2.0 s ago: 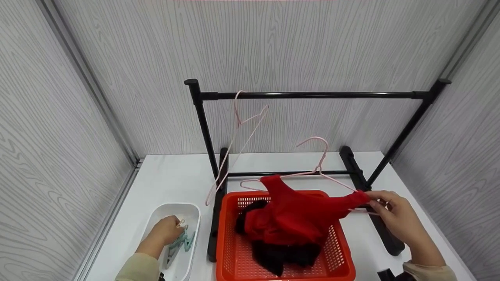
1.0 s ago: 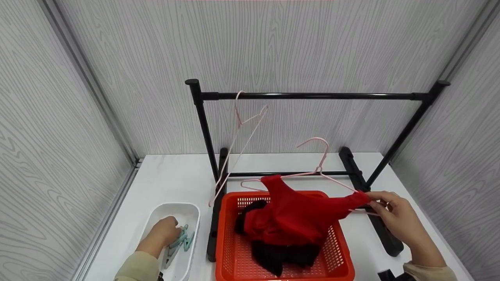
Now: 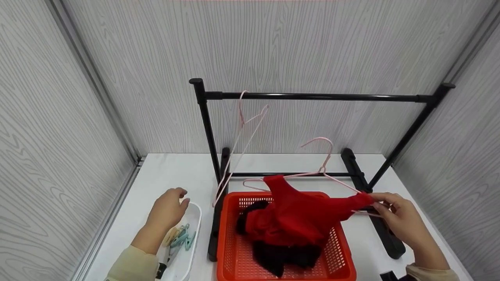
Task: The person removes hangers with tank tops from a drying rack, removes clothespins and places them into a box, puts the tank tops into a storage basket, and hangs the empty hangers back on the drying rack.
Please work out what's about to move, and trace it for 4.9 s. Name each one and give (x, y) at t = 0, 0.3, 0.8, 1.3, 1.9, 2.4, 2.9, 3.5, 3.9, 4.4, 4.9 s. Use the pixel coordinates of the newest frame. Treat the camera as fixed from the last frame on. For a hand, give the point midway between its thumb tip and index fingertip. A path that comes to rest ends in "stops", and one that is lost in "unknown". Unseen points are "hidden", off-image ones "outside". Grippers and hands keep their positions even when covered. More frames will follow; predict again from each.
red tank top: (298, 217) (298, 217) (298, 217) (298, 216) (298, 217) (298, 217) (298, 217) (296, 215) (293, 214) (292, 211) (289, 210)
pink wire hanger: (320, 179) (321, 179) (320, 179) (320, 178) (319, 179) (320, 179) (321, 179) (323, 179) (325, 178) (329, 177) (330, 174)
left hand: (184, 193) (196, 179) (222, 164) (255, 163) (269, 173) (270, 177) (266, 177) (258, 173) (250, 169) (240, 169) (238, 175)

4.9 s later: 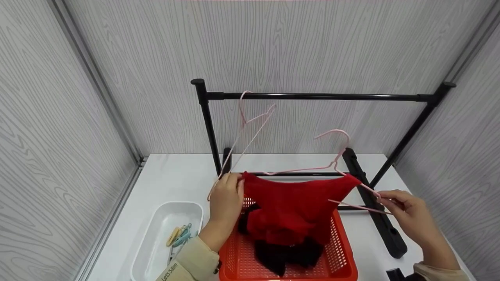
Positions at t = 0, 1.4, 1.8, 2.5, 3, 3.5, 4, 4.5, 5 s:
red tank top: (291, 209) (299, 221) stops
pink wire hanger: (331, 174) (324, 175) (323, 175) (323, 175) (320, 176) (315, 176) (315, 174) stops
left hand: (239, 175) (263, 200) (266, 202) (265, 178) (272, 170) stops
right hand: (376, 195) (369, 194) (367, 195) (366, 194) (364, 194) (362, 194) (363, 182) (345, 166) (330, 173)

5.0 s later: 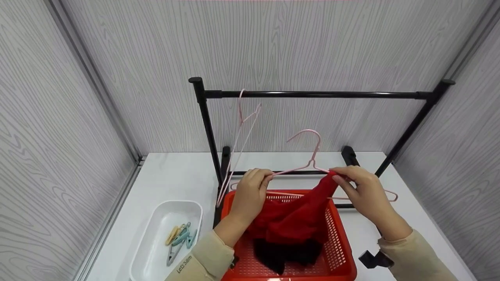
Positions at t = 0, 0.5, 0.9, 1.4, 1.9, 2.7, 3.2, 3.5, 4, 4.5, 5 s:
red tank top: (295, 219) (297, 218) (303, 218) (308, 217) (312, 219) (314, 220) (315, 221) (316, 221) (315, 222) (306, 223) (296, 226)
pink wire hanger: (312, 172) (307, 169) (305, 168) (304, 167) (302, 167) (298, 167) (297, 165) (295, 166) (293, 163) stops
left hand: (270, 172) (267, 169) (265, 169) (263, 169) (261, 168) (258, 168) (256, 167) stops
right hand: (329, 171) (349, 167) (370, 166) (379, 167) (386, 170) (387, 173) (387, 175) (392, 176) (388, 177) (358, 171) (315, 179)

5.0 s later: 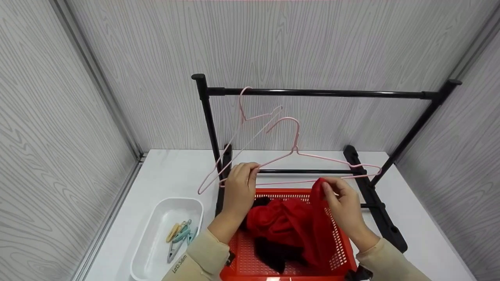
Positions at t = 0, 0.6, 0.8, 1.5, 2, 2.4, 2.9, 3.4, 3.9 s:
pink wire hanger: (296, 160) (298, 162) (298, 162) (298, 162) (298, 163) (300, 164) (302, 166) (304, 165) (308, 163)
left hand: (256, 163) (259, 164) (259, 164) (259, 165) (258, 165) (260, 167) (262, 168) (264, 166) (256, 148)
right hand: (317, 179) (299, 201) (298, 204) (312, 190) (339, 167) (343, 167) (343, 171) (348, 168) (352, 167)

